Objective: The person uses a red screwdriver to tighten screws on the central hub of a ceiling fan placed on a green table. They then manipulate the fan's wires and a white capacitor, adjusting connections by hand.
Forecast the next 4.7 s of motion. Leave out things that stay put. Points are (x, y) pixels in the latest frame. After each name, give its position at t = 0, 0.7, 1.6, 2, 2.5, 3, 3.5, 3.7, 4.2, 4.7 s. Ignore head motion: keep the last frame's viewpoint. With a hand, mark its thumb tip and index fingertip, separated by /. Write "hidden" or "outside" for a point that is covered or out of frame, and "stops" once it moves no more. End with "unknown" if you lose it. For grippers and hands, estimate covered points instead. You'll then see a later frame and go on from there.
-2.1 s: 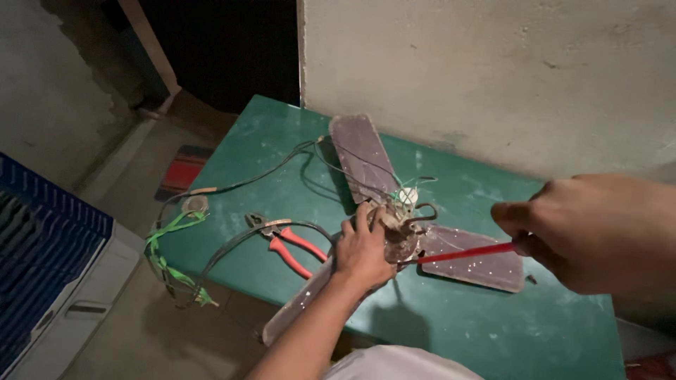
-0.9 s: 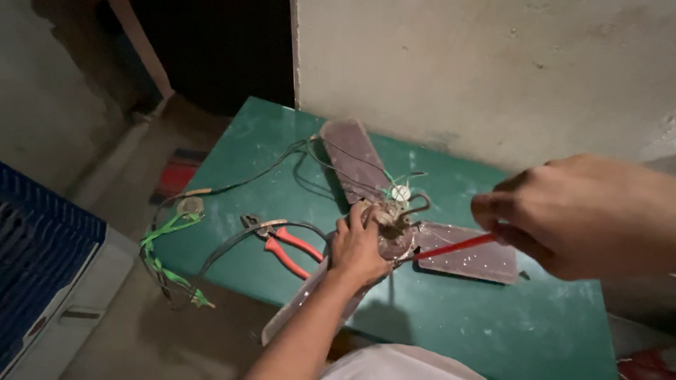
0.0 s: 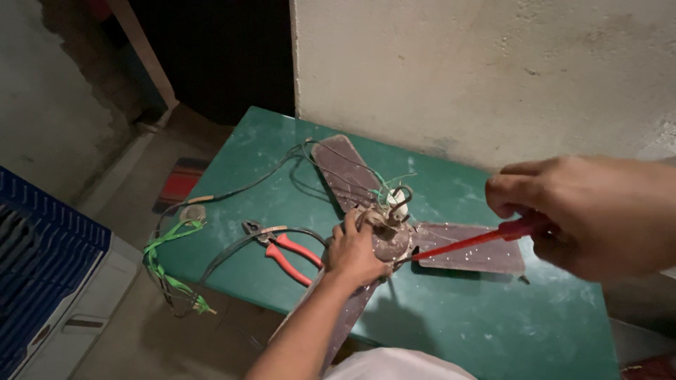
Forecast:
red screwdriver: (491, 235) (484, 222) (486, 226) (481, 228) (490, 233) (488, 230) (486, 228) (486, 228) (477, 232) (480, 239)
right hand: (538, 236)/(513, 218) (516, 209)/(506, 195) (522, 234)/(497, 206) (519, 230)/(529, 222) (527, 232)/(507, 227) (522, 228)/(506, 223) (522, 226)/(502, 219) (516, 227)/(502, 219) (520, 236)/(494, 228) (521, 249)/(494, 236)

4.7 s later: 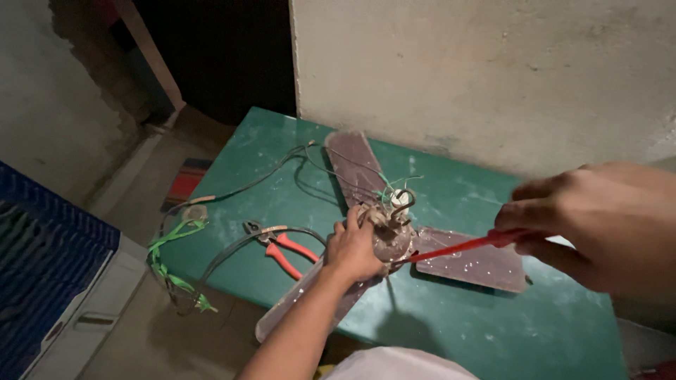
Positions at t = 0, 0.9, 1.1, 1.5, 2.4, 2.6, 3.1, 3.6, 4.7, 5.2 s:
red screwdriver: (484, 242) (482, 240) (473, 236) (487, 239) (484, 252) (487, 247) (497, 239) (506, 233) (496, 239) (489, 242)
right hand: (525, 252)/(498, 239) (525, 250)/(499, 240) (511, 243)/(494, 235) (514, 238)/(516, 228) (543, 270)/(503, 249) (535, 266)/(501, 258) (540, 259)/(498, 247) (561, 245)/(523, 238) (554, 245)/(512, 238) (525, 254)/(505, 245)

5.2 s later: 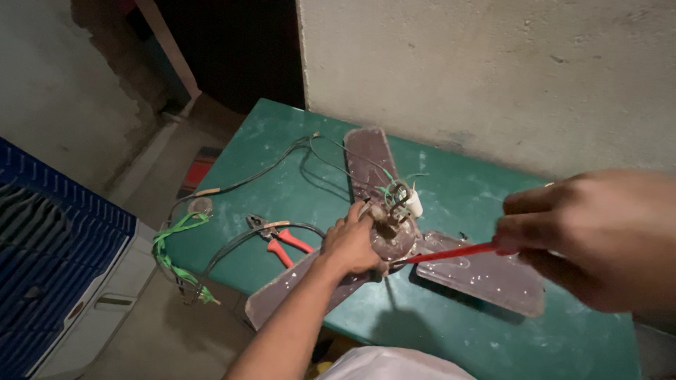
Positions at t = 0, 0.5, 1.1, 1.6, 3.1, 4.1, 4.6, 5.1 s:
red screwdriver: (486, 248) (483, 248) (461, 263) (607, 238) (532, 246) stops
small dark screw: (463, 235) (463, 235) (463, 235) (463, 235) hidden hidden (419, 230) (422, 229)
left hand: (385, 272)/(377, 213) (383, 272)/(375, 215) (380, 273)/(377, 208) (374, 276)/(383, 214) (402, 260)/(368, 210) (404, 267)/(374, 212) (404, 261)/(372, 205) (407, 261)/(373, 204)
right hand: (525, 260)/(505, 250) (540, 250)/(502, 243) (518, 267)/(478, 244) (674, 276)/(664, 257) (433, 245)/(420, 237) (431, 189)/(438, 166) (432, 230)/(427, 225) (425, 231)/(423, 225)

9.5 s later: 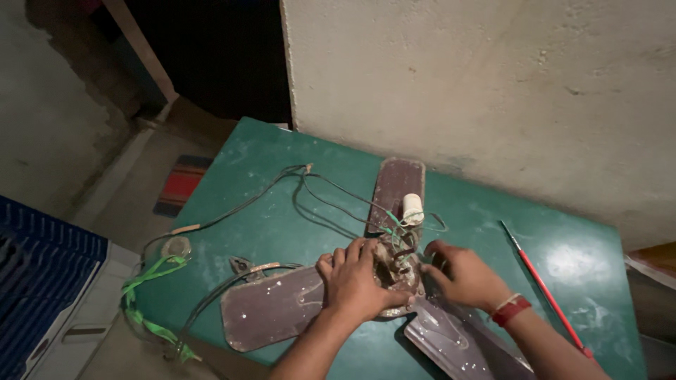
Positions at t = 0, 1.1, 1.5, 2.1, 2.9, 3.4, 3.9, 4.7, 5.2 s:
red screwdriver: (549, 297) (549, 297) (549, 297) (549, 297) (549, 297) (549, 297) (549, 297) (549, 297) (604, 271)
right hand: (427, 269)/(425, 256) (421, 265)/(423, 258) (430, 269)/(423, 257) (423, 265)/(423, 258) (422, 269)/(419, 259) (426, 266)/(422, 259) (427, 262)/(421, 260) (541, 286)/(555, 269) (637, 297)/(623, 281)

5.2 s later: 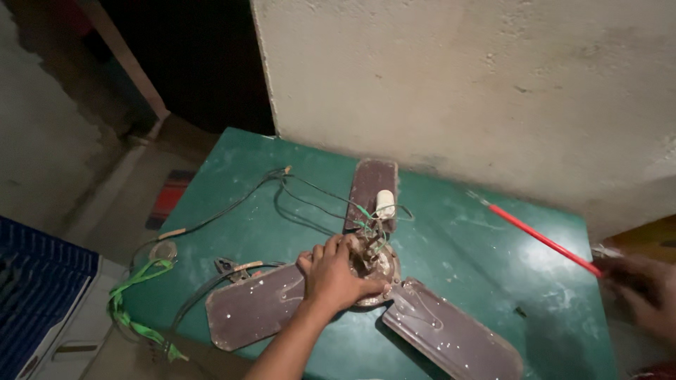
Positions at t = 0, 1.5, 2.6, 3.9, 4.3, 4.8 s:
red screwdriver: (565, 252) (561, 184) (506, 199) (497, 199) (510, 189) (525, 191)
brown three-blade ceiling fan: (369, 270) (390, 277) (374, 271) (381, 276) stops
left hand: (386, 289)/(350, 238) (420, 231)/(396, 199) (394, 301)/(350, 239) (386, 260)/(342, 224) (509, 194)/(495, 172) (395, 266)/(355, 246)
right hand: (606, 277)/(592, 262) (501, 192)/(501, 178) (472, 201)/(479, 196) (453, 215)/(456, 200) (467, 221)/(458, 194) (508, 166)/(495, 114)

